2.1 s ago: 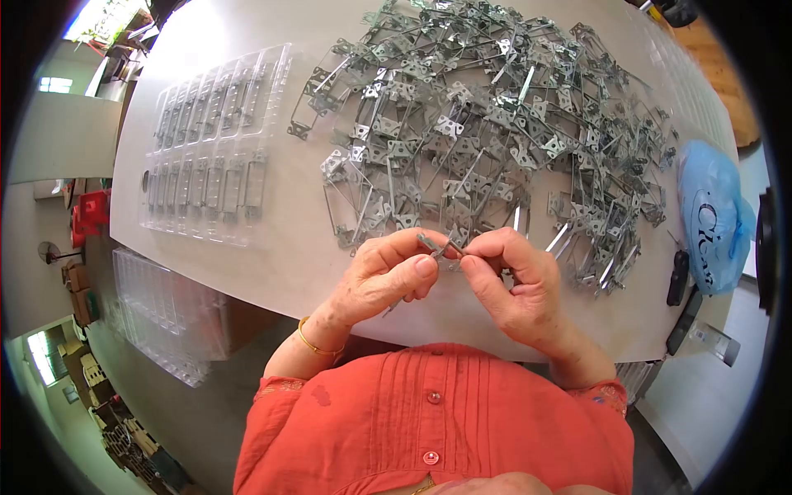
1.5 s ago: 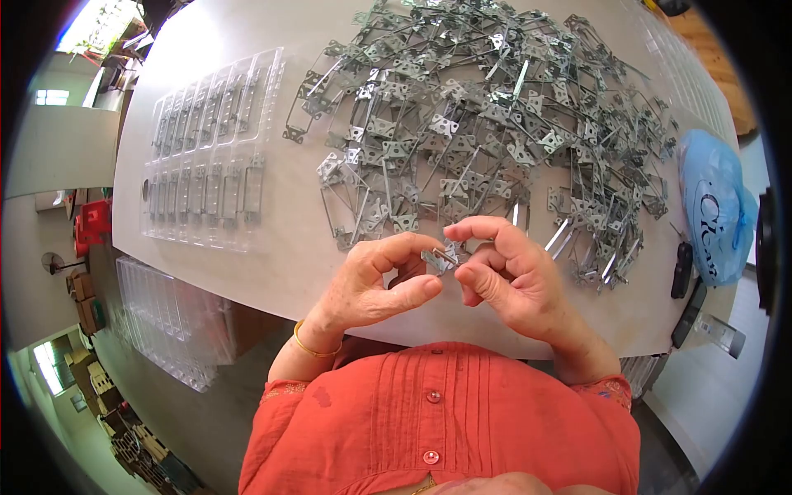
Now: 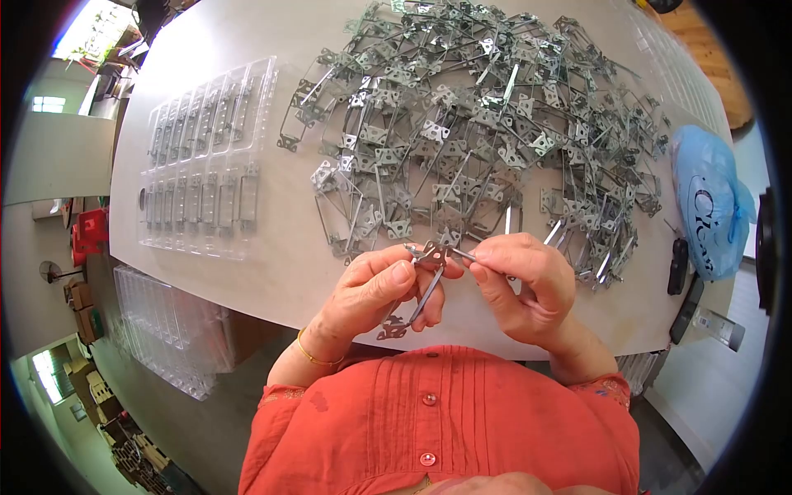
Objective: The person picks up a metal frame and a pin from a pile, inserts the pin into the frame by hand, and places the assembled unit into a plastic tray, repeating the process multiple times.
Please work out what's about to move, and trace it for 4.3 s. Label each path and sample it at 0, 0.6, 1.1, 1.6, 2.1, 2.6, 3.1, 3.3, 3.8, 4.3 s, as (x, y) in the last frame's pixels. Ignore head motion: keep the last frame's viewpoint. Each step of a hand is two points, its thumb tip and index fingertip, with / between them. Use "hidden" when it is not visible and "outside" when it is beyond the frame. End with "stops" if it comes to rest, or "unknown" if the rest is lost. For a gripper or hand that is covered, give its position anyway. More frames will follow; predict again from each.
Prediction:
metal frame: (413, 291) (409, 315) (403, 324) (386, 283) (332, 253) (299, 282) (293, 285) (294, 285) (298, 283) (323, 290)
metal pin: (464, 254) (470, 313) (447, 311) (443, 263) (392, 259) (368, 262) (365, 283) (371, 289) (357, 300) (340, 273)
left hand: (409, 258)/(457, 266) (404, 293)/(451, 306) (392, 305)/(446, 325) (373, 260)/(435, 278) (299, 222)/(372, 213) (267, 255)/(325, 245) (270, 256)/(317, 252) (271, 259)/(321, 255) (277, 259)/(327, 254) (313, 284)/(351, 260)
right hand: (475, 268)/(485, 259) (461, 310)/(476, 296) (457, 309)/(457, 307) (466, 277)/(464, 272) (444, 274)/(442, 267) (395, 280)/(390, 269) (392, 284)/(391, 285) (400, 289)/(398, 284) (384, 312)/(384, 299) (361, 281)/(350, 264)

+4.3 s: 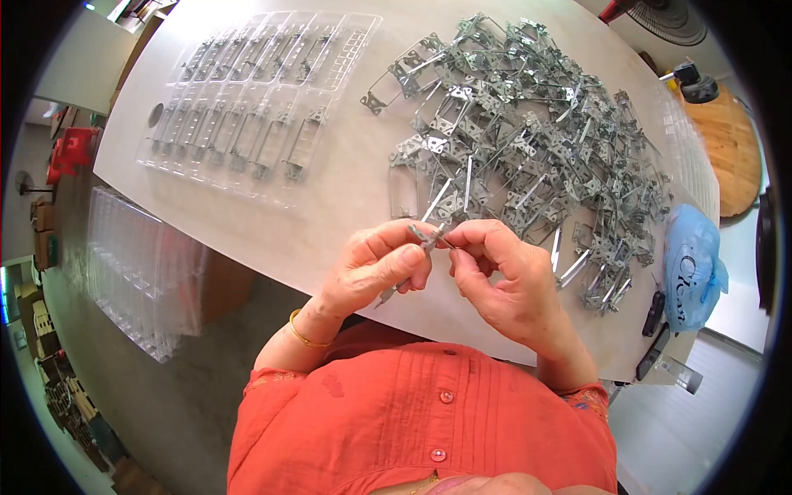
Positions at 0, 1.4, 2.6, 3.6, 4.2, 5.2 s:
metal frame: (411, 260) (463, 258) (319, 111) (315, 54) stops
metal pin: (450, 244) (496, 245) hidden hidden hidden hidden
left hand: (413, 250)/(440, 237) (464, 286)/(462, 229) (311, 109)/(326, 99) (321, 66)/(320, 73) (367, 152)/(309, 199) outside
right hand: (460, 258)/(458, 238) (495, 260)/(492, 247) (500, 264)/(519, 256) (476, 273)/(489, 261) (480, 270)/(494, 264) (467, 286)/(478, 281)

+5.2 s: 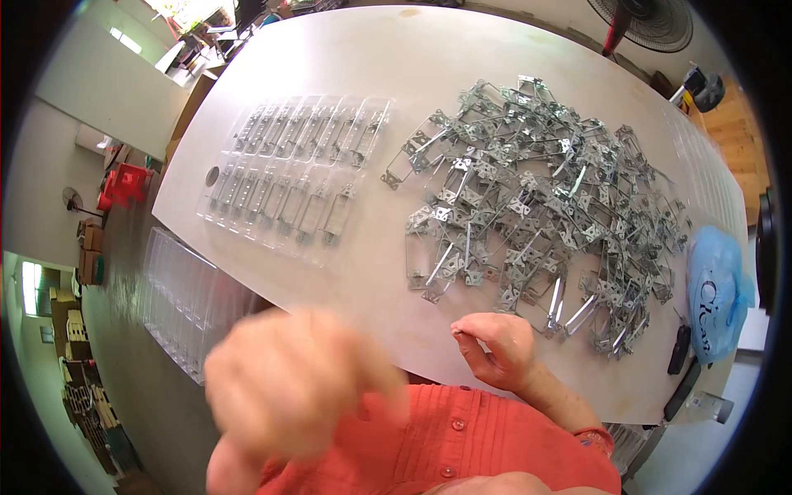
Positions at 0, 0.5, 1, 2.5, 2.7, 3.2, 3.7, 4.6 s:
metal pin: hidden hidden hidden (522, 270) (519, 270) (520, 270) (515, 286) (523, 273)
metal frame: (402, 165) (402, 165) (415, 155) (482, 272) (480, 271) (482, 272) (476, 292) (477, 269)
left hand: (248, 460)/(306, 440) (401, 175)/(392, 156) (412, 164)/(409, 161) (491, 264)/(489, 267) (489, 263)/(486, 265) (488, 275)/(483, 267) (481, 306)/(480, 292) (471, 247)/(483, 265)
right hand: (460, 332)/(464, 326) (460, 336)/(468, 329) (459, 336)/(467, 328) (521, 283)/(527, 277) (519, 284)/(525, 278) (514, 285)/(526, 265) (513, 293)/(518, 290) (524, 289)/(538, 278)

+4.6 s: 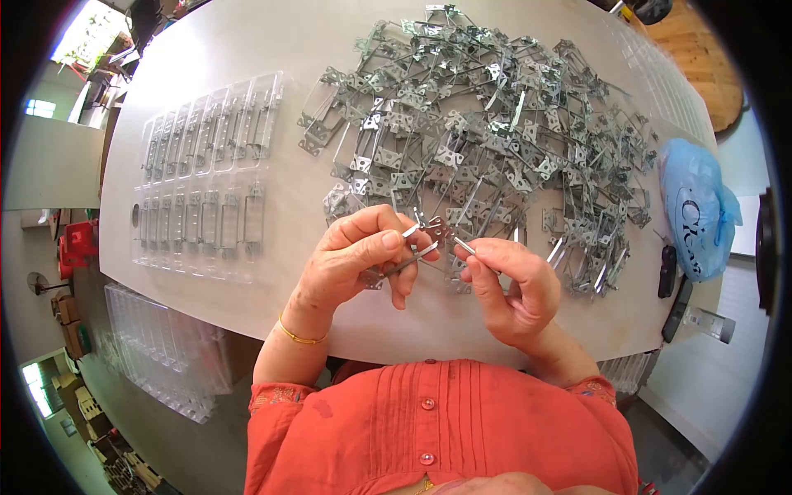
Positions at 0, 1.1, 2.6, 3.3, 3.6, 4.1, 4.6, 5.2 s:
metal pin: (465, 246) (452, 260) (454, 253) (460, 266) (456, 271) (452, 250) (474, 235) (477, 248)
metal frame: (408, 251) (413, 272) (397, 253) (420, 268) (424, 267) (398, 265) (391, 256) (431, 251)
left hand: (390, 233)/(413, 248) (401, 265)/(408, 285) (377, 241)/(391, 263) (427, 291)/(414, 289) (424, 295)/(412, 291) (407, 294)/(409, 238) (411, 294)/(407, 211) (392, 225)/(418, 243)
right hand: (472, 264)/(485, 252) (452, 272)/(466, 269) (463, 267)/(463, 252) (459, 281)/(460, 277) (463, 283)/(459, 283) (460, 268)/(451, 259) (474, 252)/(477, 244) (473, 256)/(489, 245)

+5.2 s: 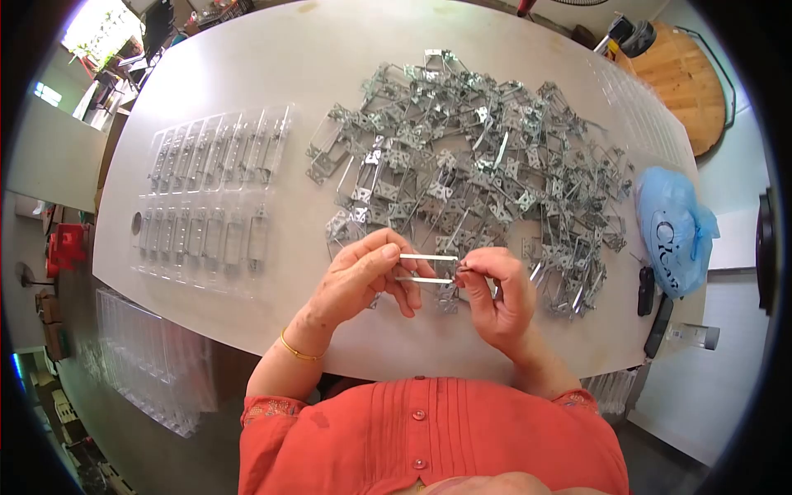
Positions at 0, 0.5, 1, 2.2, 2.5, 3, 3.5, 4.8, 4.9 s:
metal pin: (464, 266) (466, 249) (466, 250) (461, 264) (497, 249) (462, 268) (458, 270) (432, 340) (432, 335)
metal frame: (424, 269) (423, 244) (427, 244) (427, 285) (424, 286) (408, 268) (419, 271) (416, 314) (415, 324)
left hand: (392, 245)/(413, 262) (382, 238)/(404, 246) (387, 242)/(405, 257) (425, 301)/(419, 292) (424, 307)/(420, 300) (389, 255)/(399, 262) (397, 276)/(402, 280) (371, 301)/(385, 311) (366, 305)/(383, 317)
right hand: (461, 274)/(474, 263) (470, 260)/(471, 254) (470, 262)/(472, 260) (467, 273)/(466, 273) (503, 245)/(498, 245) (461, 280)/(475, 270) (458, 283)/(467, 277) (451, 331)/(448, 325) (451, 326)/(449, 319)

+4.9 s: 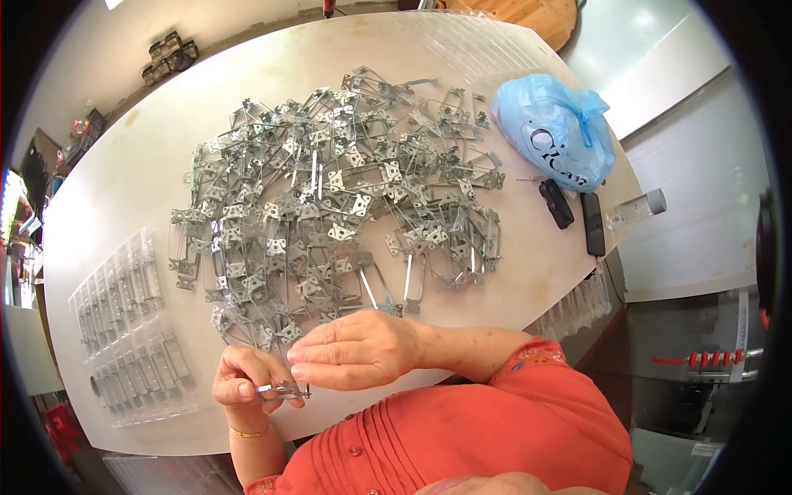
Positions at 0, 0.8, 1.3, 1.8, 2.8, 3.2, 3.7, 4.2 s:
metal pin: (307, 390) (303, 311) (305, 319) (310, 316) (300, 347) (297, 365) (286, 406) (283, 430)
metal frame: (278, 391) (226, 347) (252, 351) (223, 382) (257, 455) outside stops
left hand: (245, 388)/(266, 390) (229, 341)/(249, 341) (271, 353)/(279, 345) (273, 360)/(280, 353) (299, 382)/(281, 370) (177, 453)/(169, 454) outside outside
right hand: (323, 372)/(312, 370) (317, 322)/(304, 312) (315, 326)/(314, 321) (319, 322)/(320, 323) (312, 359)/(306, 350) (304, 373)/(305, 368) (290, 413)/(296, 404) (290, 435)/(290, 430)

